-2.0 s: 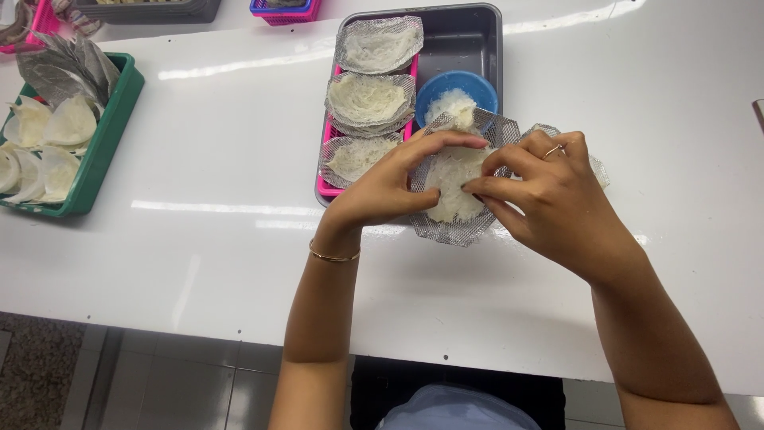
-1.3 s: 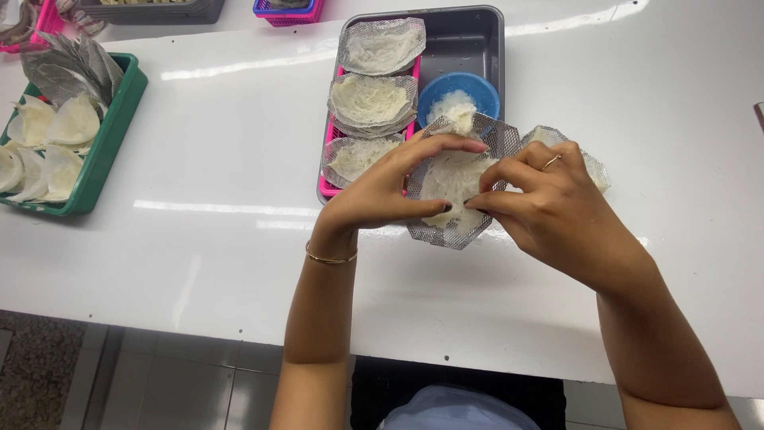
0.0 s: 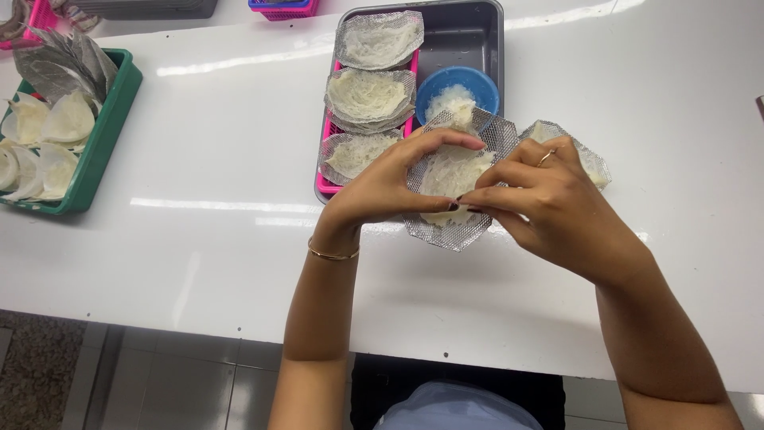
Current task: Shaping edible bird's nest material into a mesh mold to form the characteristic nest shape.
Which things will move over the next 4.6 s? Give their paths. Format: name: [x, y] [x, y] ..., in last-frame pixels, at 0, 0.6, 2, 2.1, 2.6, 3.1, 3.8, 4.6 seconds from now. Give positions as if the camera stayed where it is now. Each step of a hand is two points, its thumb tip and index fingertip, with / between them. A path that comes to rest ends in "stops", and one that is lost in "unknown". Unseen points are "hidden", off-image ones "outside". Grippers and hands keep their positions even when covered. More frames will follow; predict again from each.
mesh mold with bird's nest: [460, 179] [462, 182] [466, 172] [462, 168] [416, 127] [410, 128] [399, 131] [461, 151]
mesh mold with ridged bird's nest: [565, 153] [565, 153] [565, 153] [565, 153] [562, 163] [557, 165] [543, 165] [534, 177]
left hand: [461, 203]/[479, 148] [457, 203]/[480, 152] [444, 162]/[480, 135] [441, 154]/[472, 130] [377, 129]/[415, 97] [371, 130]/[408, 101] [357, 129]/[389, 101] [426, 142]/[410, 69]
right hand: [478, 203]/[468, 203] [496, 158]/[486, 172] [532, 152]/[522, 141] [557, 139]/[557, 129] [599, 142]/[588, 150] [547, 148]/[558, 130] [542, 147]/[543, 140] [494, 134]/[487, 133]

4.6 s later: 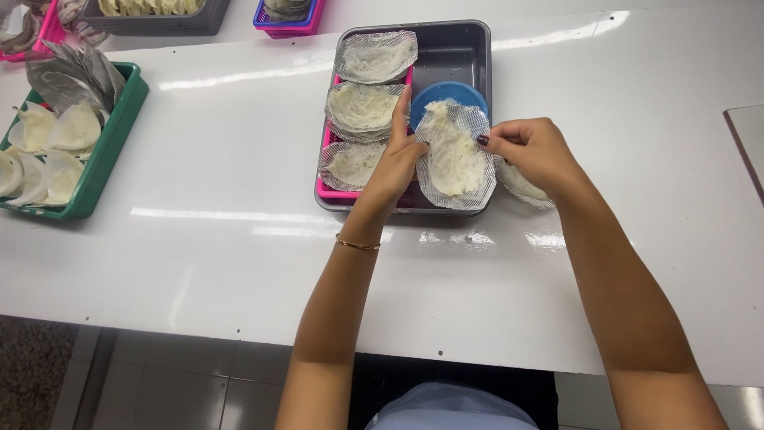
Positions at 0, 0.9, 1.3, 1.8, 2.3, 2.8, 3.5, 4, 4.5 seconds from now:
mesh mold with bird's nest: [455, 155] [455, 112] stops
mesh mold with ridged bird's nest: [523, 182] [532, 173] [540, 199] [482, 260] [476, 265] [470, 265] [451, 253] stops
left hand: [422, 148]/[407, 82] [468, 276]/[467, 222] [487, 252]/[495, 214] [465, 280]/[468, 216] [459, 289]/[471, 231] [451, 290]/[470, 238] [436, 276]/[446, 229] [429, 285]/[448, 235] [428, 270]/[447, 229]
right hand: [485, 142]/[479, 141] [559, 146]/[549, 151] [566, 181]/[559, 188] [473, 229]/[485, 216] [497, 221]/[490, 219] [504, 228]/[501, 229] [506, 268]/[510, 260] [501, 253]/[507, 258] [459, 272]/[458, 275]

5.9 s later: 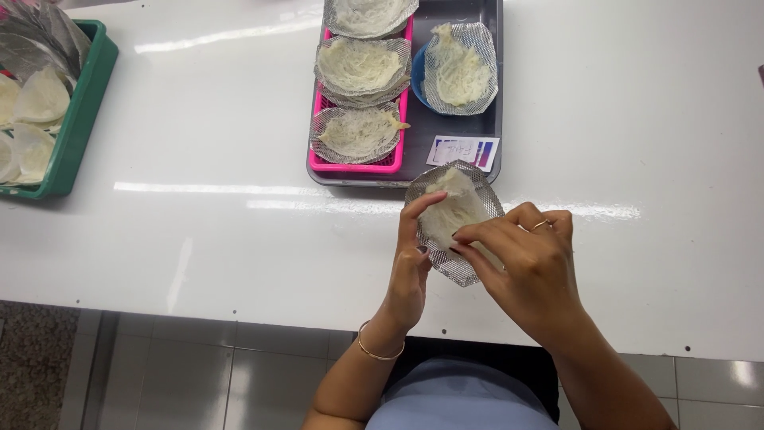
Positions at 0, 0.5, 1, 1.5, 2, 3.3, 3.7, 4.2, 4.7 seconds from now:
mesh mold with ridged bird's nest: [455, 222] [465, 236] [467, 237] [465, 235] [469, 252] [466, 258] [467, 259] [467, 260] [471, 268]
left hand: [428, 248]/[441, 197] [442, 263]/[468, 214] [442, 250]/[468, 211] [437, 245]/[455, 210] [439, 252]/[448, 204] [444, 258]/[450, 199] [433, 250]/[457, 198] [434, 253]/[459, 201] [438, 253]/[452, 193]
right hand: [454, 241]/[461, 238] [465, 230]/[461, 228] [453, 227]/[458, 226] [469, 232]/[460, 224] [451, 224]/[445, 226] [505, 215]/[477, 222] [511, 206]/[470, 213] [470, 231]/[465, 214] [478, 227]/[468, 236]

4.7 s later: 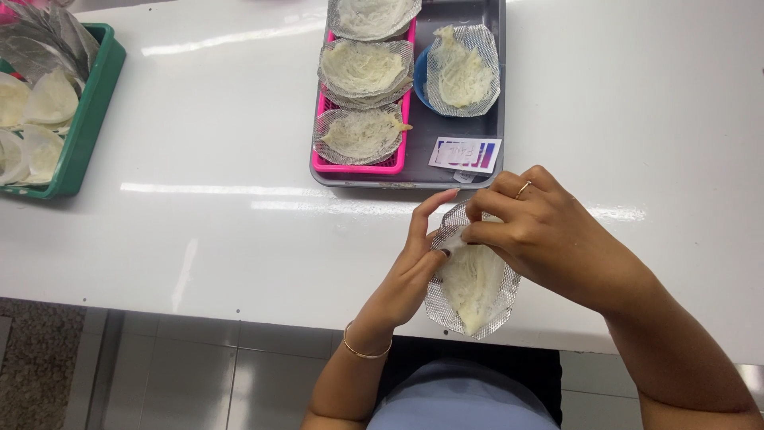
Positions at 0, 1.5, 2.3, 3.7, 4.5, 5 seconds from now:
mesh mold with ridged bird's nest: [473, 268] [427, 217] [431, 227] [430, 236] [455, 215] [464, 61]
left hand: [440, 252]/[455, 192] [418, 244]/[426, 194] [423, 251]/[436, 200] [431, 235]/[439, 212] [449, 212]/[457, 200] [403, 191]/[398, 189]
right hand: [480, 227]/[471, 236] [442, 243]/[439, 241] [455, 238]/[448, 236] [484, 225]/[476, 232] [504, 210]/[500, 212] [515, 65]/[506, 72]

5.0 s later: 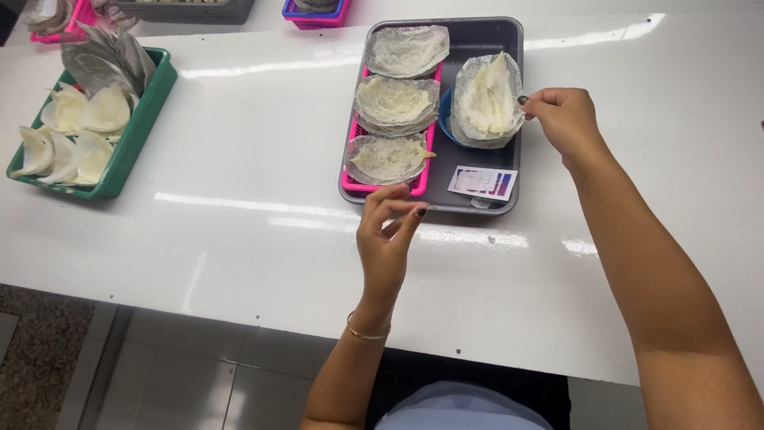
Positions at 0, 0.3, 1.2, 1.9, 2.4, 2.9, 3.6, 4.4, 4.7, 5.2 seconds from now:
mesh mold with thin white nest: [407, 51] [407, 51] outside [478, 48] [475, 49] [475, 49] [475, 49] hidden hidden hidden
mesh mold with bird's nest: [396, 103] [396, 103] [396, 103] [396, 103] [396, 103] [417, 95] [449, 266] [461, 307] [463, 304] [459, 300]
left hand: [427, 208]/[422, 207] [410, 246]/[413, 222] [357, 274]/[360, 256] [391, 278]/[400, 259] [394, 278]/[404, 260] [392, 232]/[379, 198] [442, 297]/[434, 244] [430, 305]/[426, 240] [431, 289]/[426, 232] [430, 272]/[430, 225]
right hand: [529, 106]/[521, 111] [527, 89]/[531, 92] [488, 13]/[490, 16] [516, 56]/[519, 62] [424, 82]/[448, 95] [475, 86]/[474, 90] [471, 287]/[463, 276] [465, 288]/[456, 294] [461, 260]/[449, 266] [482, 240]/[460, 243]

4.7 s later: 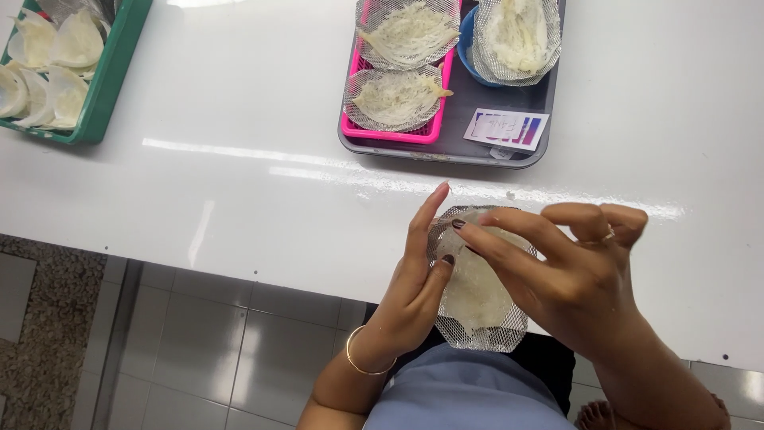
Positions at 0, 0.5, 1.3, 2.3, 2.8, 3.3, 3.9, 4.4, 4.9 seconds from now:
mesh mold with bird's nest: [481, 278] [476, 274] [476, 255] [476, 232] [475, 231] [477, 236] [473, 235] [469, 227] [469, 226]
left hand: [444, 259]/[440, 192] [443, 240]/[446, 184] [435, 252]/[484, 215] [450, 252]/[471, 199] [448, 253]/[467, 198] [432, 262]/[467, 203] [443, 252]/[462, 203] [440, 246]/[456, 195] [447, 242]/[463, 191]
right hand: [482, 227]/[468, 234] [509, 204]/[482, 207] [492, 245]/[506, 240] [534, 206]/[515, 203] [521, 209]/[510, 209] [468, 241]/[473, 241] [490, 251]/[487, 257] [513, 241]/[497, 243] [488, 234]/[482, 238]

